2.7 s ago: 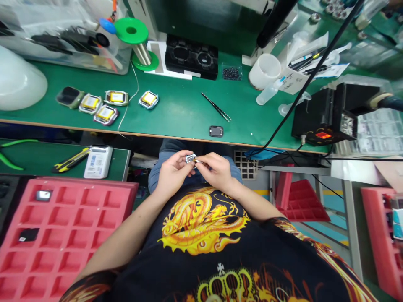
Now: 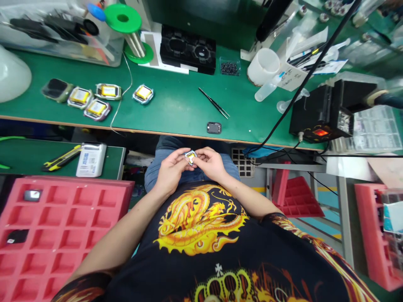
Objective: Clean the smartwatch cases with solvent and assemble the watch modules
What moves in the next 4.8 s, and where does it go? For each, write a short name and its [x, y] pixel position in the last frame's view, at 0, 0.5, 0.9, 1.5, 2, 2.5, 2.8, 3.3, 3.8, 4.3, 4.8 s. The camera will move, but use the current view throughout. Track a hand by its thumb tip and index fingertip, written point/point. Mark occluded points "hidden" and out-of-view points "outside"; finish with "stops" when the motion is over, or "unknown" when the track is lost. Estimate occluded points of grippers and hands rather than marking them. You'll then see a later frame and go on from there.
black watch back cover: [214, 128] [214, 128] [213, 134] [197, 156] [196, 155] [193, 153] stops
left hand: [193, 158]/[191, 151] [194, 159]/[192, 151] [194, 161]/[191, 153] [194, 161]/[193, 153] [193, 158]/[190, 151] [188, 152]/[190, 149] [187, 152]/[190, 148] [189, 152]/[191, 149] [192, 152]/[192, 148] [190, 152]/[190, 148] [192, 159]/[192, 147]
right hand: [190, 158]/[193, 155] [215, 142]/[213, 132] [216, 141]/[215, 140] [197, 155]/[196, 148] [198, 152]/[198, 148] [193, 158]/[194, 148] [193, 157]/[194, 149] [191, 159]/[194, 150] [193, 158]/[194, 147] [192, 159]/[193, 148] [197, 152]/[195, 149]

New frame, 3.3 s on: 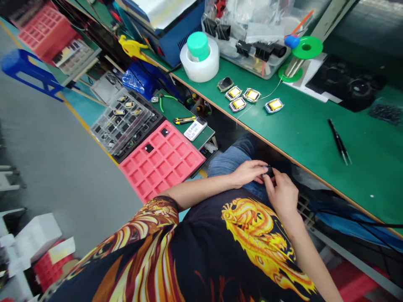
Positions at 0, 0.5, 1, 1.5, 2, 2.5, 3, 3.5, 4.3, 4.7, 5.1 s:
blue smartwatch case with yellow battery: [268, 170] [268, 169] [267, 168] [271, 170] [278, 175] [278, 176] [279, 177] [277, 178] [274, 177] [273, 175] [277, 177]
black watch back cover: [270, 172] [271, 172] [269, 172] [272, 173] [280, 178] [282, 180] [282, 181] [279, 181] stops
left hand: [269, 169]/[270, 167] [272, 171]/[272, 167] [270, 170]/[270, 166] [275, 179]/[277, 167] [278, 187]/[281, 171] [278, 191]/[278, 170] [279, 195]/[279, 172] [278, 192]/[275, 171] [272, 192]/[274, 171] [278, 187]/[278, 170] [276, 185]/[279, 172]
right hand: [265, 175]/[270, 169] [268, 176]/[273, 167] [266, 177]/[272, 167] [278, 175]/[275, 170] [281, 182]/[281, 170] [279, 188]/[286, 170] [277, 188]/[283, 174] [272, 188]/[279, 175] [271, 189]/[278, 174] [269, 186]/[275, 171] [278, 185]/[278, 180]

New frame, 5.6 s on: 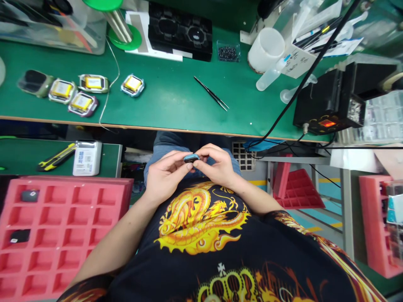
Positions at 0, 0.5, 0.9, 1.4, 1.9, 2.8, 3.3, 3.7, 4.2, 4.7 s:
blue smartwatch case with yellow battery: [191, 157] [197, 157] [199, 169] [191, 152] [189, 159] [191, 155] [187, 152] [187, 149] [187, 149] [184, 147]
left hand: [195, 167]/[195, 156] [199, 164]/[199, 158] [189, 172]/[205, 178] [185, 158]/[187, 157] [195, 169]/[193, 166] [194, 163]/[193, 163] [190, 150]/[188, 155] [189, 148]/[188, 152] [188, 148]/[187, 151] [186, 150]/[186, 153]
right hand: [194, 161]/[194, 160] [197, 161]/[197, 160] [200, 171]/[196, 166] [202, 144]/[197, 148] [192, 160]/[197, 162] [193, 155]/[198, 157] [205, 138]/[209, 136] [204, 133]/[211, 132] [206, 126]/[214, 124] [209, 130]/[215, 128]

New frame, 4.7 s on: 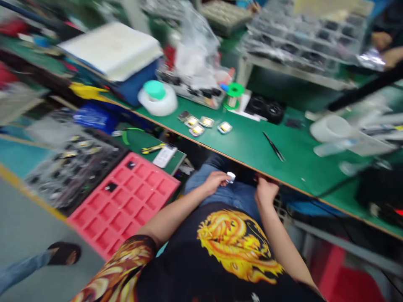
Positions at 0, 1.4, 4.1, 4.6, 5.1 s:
blue smartwatch case with yellow battery: [230, 177] [236, 184] hidden [239, 180] [232, 177]
right hand: [259, 172]/[262, 172] [239, 182]/[236, 181] [229, 188]/[230, 192] [230, 187]/[232, 186] [230, 186]/[229, 185]

